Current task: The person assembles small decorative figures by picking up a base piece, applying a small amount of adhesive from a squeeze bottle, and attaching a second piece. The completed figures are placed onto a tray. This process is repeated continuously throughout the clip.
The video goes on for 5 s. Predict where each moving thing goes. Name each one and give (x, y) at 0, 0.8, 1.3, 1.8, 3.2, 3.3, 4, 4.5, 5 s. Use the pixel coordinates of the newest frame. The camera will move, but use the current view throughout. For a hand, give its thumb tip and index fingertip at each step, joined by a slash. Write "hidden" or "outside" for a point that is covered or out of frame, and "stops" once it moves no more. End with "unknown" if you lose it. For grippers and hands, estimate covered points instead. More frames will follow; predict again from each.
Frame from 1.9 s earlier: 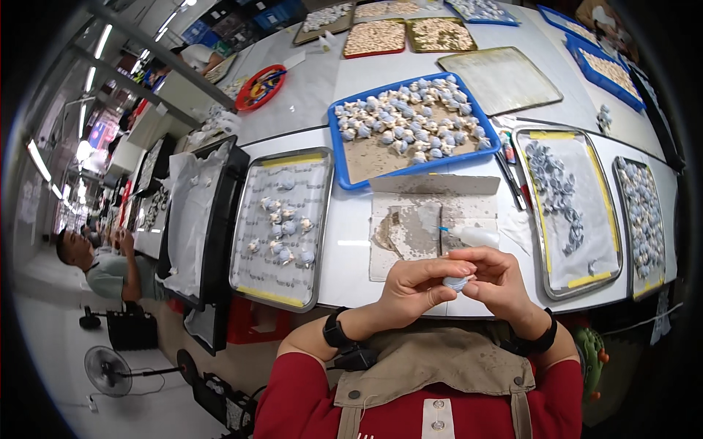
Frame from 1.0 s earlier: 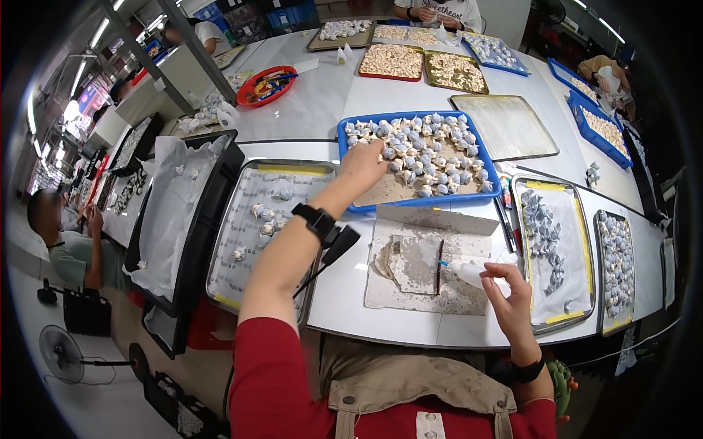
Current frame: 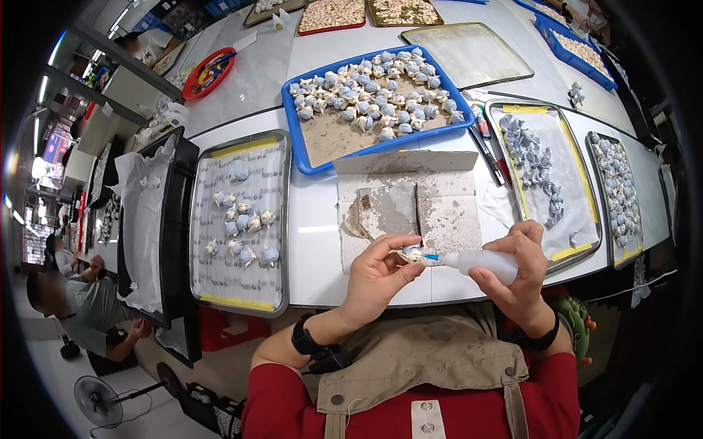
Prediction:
white squeeze glue bottle with blue tip: (483, 263) (478, 258) (447, 220) (446, 206) stops
small blue and cream figurine: (413, 254) (409, 254) (409, 256) (435, 256) (448, 266) (455, 273) (460, 287) (443, 271) (444, 265)
left hand: (420, 267)/(416, 236) (414, 265)/(412, 238) (407, 274)/(408, 245) (435, 271)/(438, 241) (448, 277)/(456, 250) (452, 286)/(462, 257) (456, 301)/(467, 276) (445, 293)/(446, 259) (452, 285)/(455, 256)
right hand: (472, 271)/(491, 252) (469, 262)/(488, 246) (450, 221)/(460, 210) (540, 186)/(534, 169) (461, 271)/(470, 252) (463, 280)/(469, 238) (462, 303)/(454, 261) (457, 278)/(434, 236) (459, 268)/(437, 230)

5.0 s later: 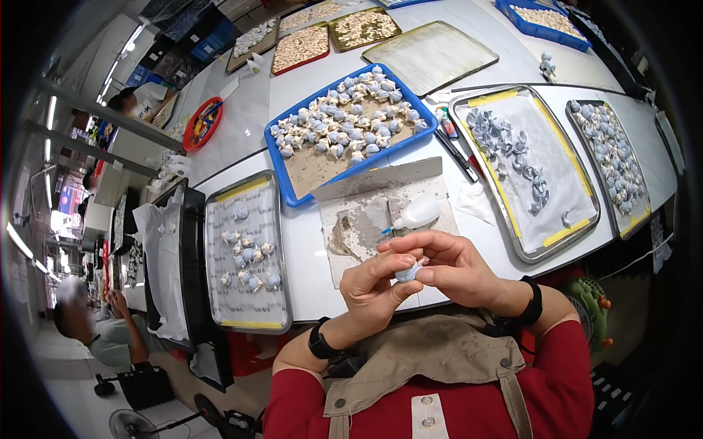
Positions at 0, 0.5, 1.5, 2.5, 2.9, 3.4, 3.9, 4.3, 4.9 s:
white squeeze glue bottle with blue tip: (418, 214) (418, 214) (429, 225) (448, 262) (446, 259) (421, 222) (421, 213) stops
small blue and cream figurine: hidden hidden (372, 261) (391, 264) (390, 262) (374, 273) (414, 270) (427, 253) (408, 260)
small blue-gray cap piece: hidden hidden hidden hidden hidden hidden hidden (438, 252) (409, 259)
left hand: (420, 289)/(415, 262) (271, 238)/(261, 229) (376, 269)/(377, 246) (395, 274)/(392, 250) (394, 272)/(391, 248) (359, 274)/(378, 259) (407, 273)/(417, 255) (414, 250)/(426, 238) (411, 272)/(410, 242)
right hand: (421, 272)/(396, 240) (441, 239)/(429, 213) (427, 239)/(436, 215) (444, 269)/(463, 251) (443, 264)/(461, 246) (428, 222)/(438, 211) (509, 183)/(499, 162) (435, 263)/(444, 240) (425, 266)/(422, 258)

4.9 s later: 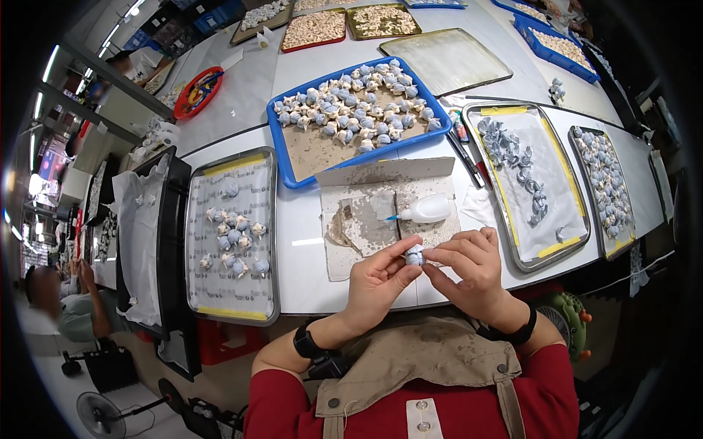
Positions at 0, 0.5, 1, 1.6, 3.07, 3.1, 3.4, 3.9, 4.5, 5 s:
white squeeze glue bottle with blue tip: (427, 211) (427, 211) (427, 211) (427, 211) (427, 211) (427, 211) (427, 211) (427, 211) (446, 222) (471, 264)
small blue and cream figurine: (414, 257) (415, 260) (418, 268) (434, 279) (421, 267) (415, 269) hidden hidden hidden hidden
small blue-gray cap piece: (415, 256) (415, 260) (418, 268) (434, 280) (421, 268) (415, 269) hidden hidden hidden hidden
left hand: (416, 270)/(416, 239) (420, 273)/(417, 245) (421, 283)/(424, 256) (434, 297)/(439, 267) (420, 286)/(427, 256) (418, 287)/(426, 256) (258, 208)/(253, 201) (333, 128)/(336, 116) (395, 267)/(394, 242) (410, 269)/(406, 244)
right hand: (430, 264)/(431, 256) (430, 268)/(433, 262) (434, 273)/(439, 266) (436, 293)/(422, 254) (432, 274)/(411, 233) (431, 275)/(409, 233) (453, 244)/(442, 213) (458, 225)/(452, 213) (443, 235)/(452, 221) (461, 270)/(482, 251)

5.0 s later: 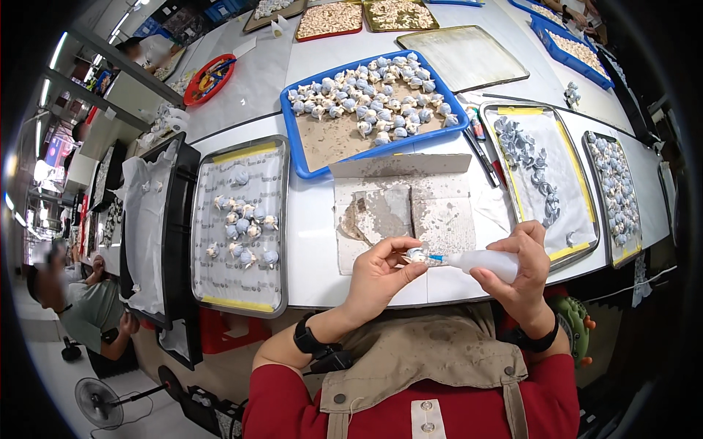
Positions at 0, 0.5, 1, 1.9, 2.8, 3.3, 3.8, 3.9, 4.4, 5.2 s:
white squeeze glue bottle with blue tip: (487, 263) (485, 262) (469, 226) (446, 209) (446, 209) (446, 209) (446, 209) (446, 209) (446, 209) (456, 211)
small blue and cream figurine: (416, 256) (413, 256) (400, 252) (425, 257) (421, 249) (426, 256) (439, 271) (440, 273) (442, 286) hidden
left hand: (424, 266)/(419, 240) (418, 267)/(414, 243) (404, 261)/(402, 238) (429, 269)/(427, 243) (424, 264)/(423, 236) (428, 267)/(432, 244) (437, 282)/(445, 253) (437, 289)/(447, 259) (442, 295)/(451, 273) (375, 132)/(371, 118)
right hand: (475, 270)/(496, 251) (473, 266)/(494, 250) (465, 228)/(478, 220) (544, 225)/(544, 215) (441, 252)/(436, 258) (439, 264)/(436, 256) (444, 274)/(441, 233) (441, 289)/(429, 241) (441, 299)/(433, 260) (466, 209)/(472, 190)

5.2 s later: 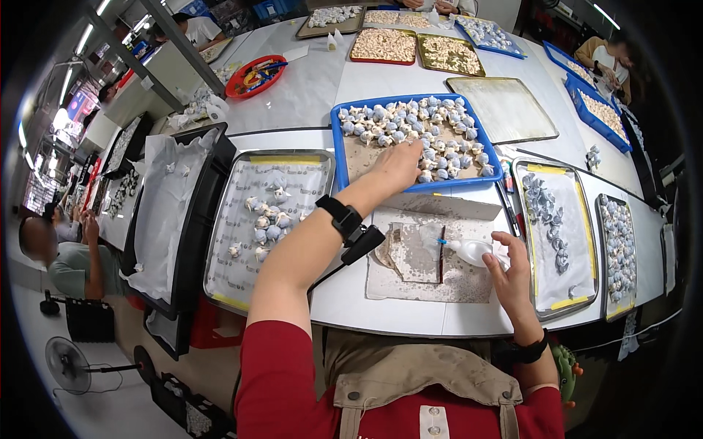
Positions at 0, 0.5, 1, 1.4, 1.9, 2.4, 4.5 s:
white squeeze glue bottle with blue tip: (479, 254) (477, 259) (499, 297) (495, 296) (495, 293) (472, 263) (484, 268)
small blue and cream figurine: hidden (413, 269) (435, 284) (433, 286) (431, 285) (429, 298) (464, 297)
left hand: (416, 166)/(415, 152) (415, 278)/(420, 256) (440, 296)/(440, 273) (438, 299)/(437, 275) (434, 294)/(434, 273) (419, 300)/(434, 285) (462, 308)/(471, 285)
right hand: (489, 254)/(497, 237) (474, 270)/(482, 259) (490, 302)/(507, 289) (484, 301)/(502, 288) (483, 298)/(502, 286) (474, 264)/(482, 256) (471, 306)/(483, 295)

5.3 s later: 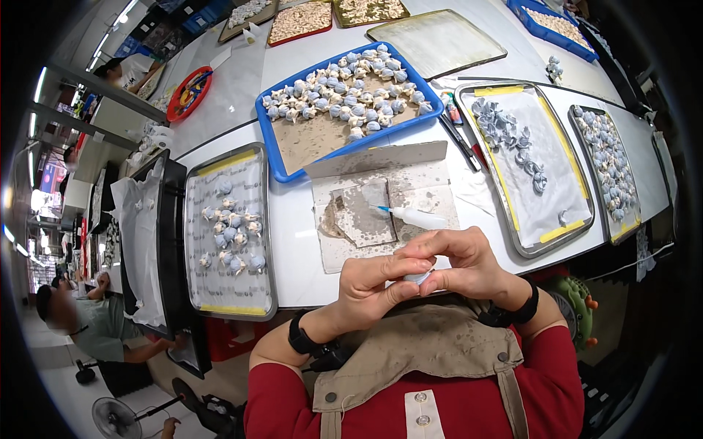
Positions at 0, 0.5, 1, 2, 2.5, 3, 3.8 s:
small blue and cream figurine: (417, 275) (399, 260) (398, 251) hidden hidden hidden hidden
left hand: (415, 289)/(424, 266) (406, 278)/(403, 245) (409, 265)/(404, 236) (262, 281)/(248, 274) (321, 268)/(317, 260) (319, 252)/(316, 247) (315, 261)/(315, 258)
right hand: (419, 288)/(407, 252) (413, 264)/(388, 226) (409, 251)/(385, 221) (440, 179)/(431, 170) (430, 169)/(422, 160) (435, 169)/(424, 164) (434, 188)/(424, 181)

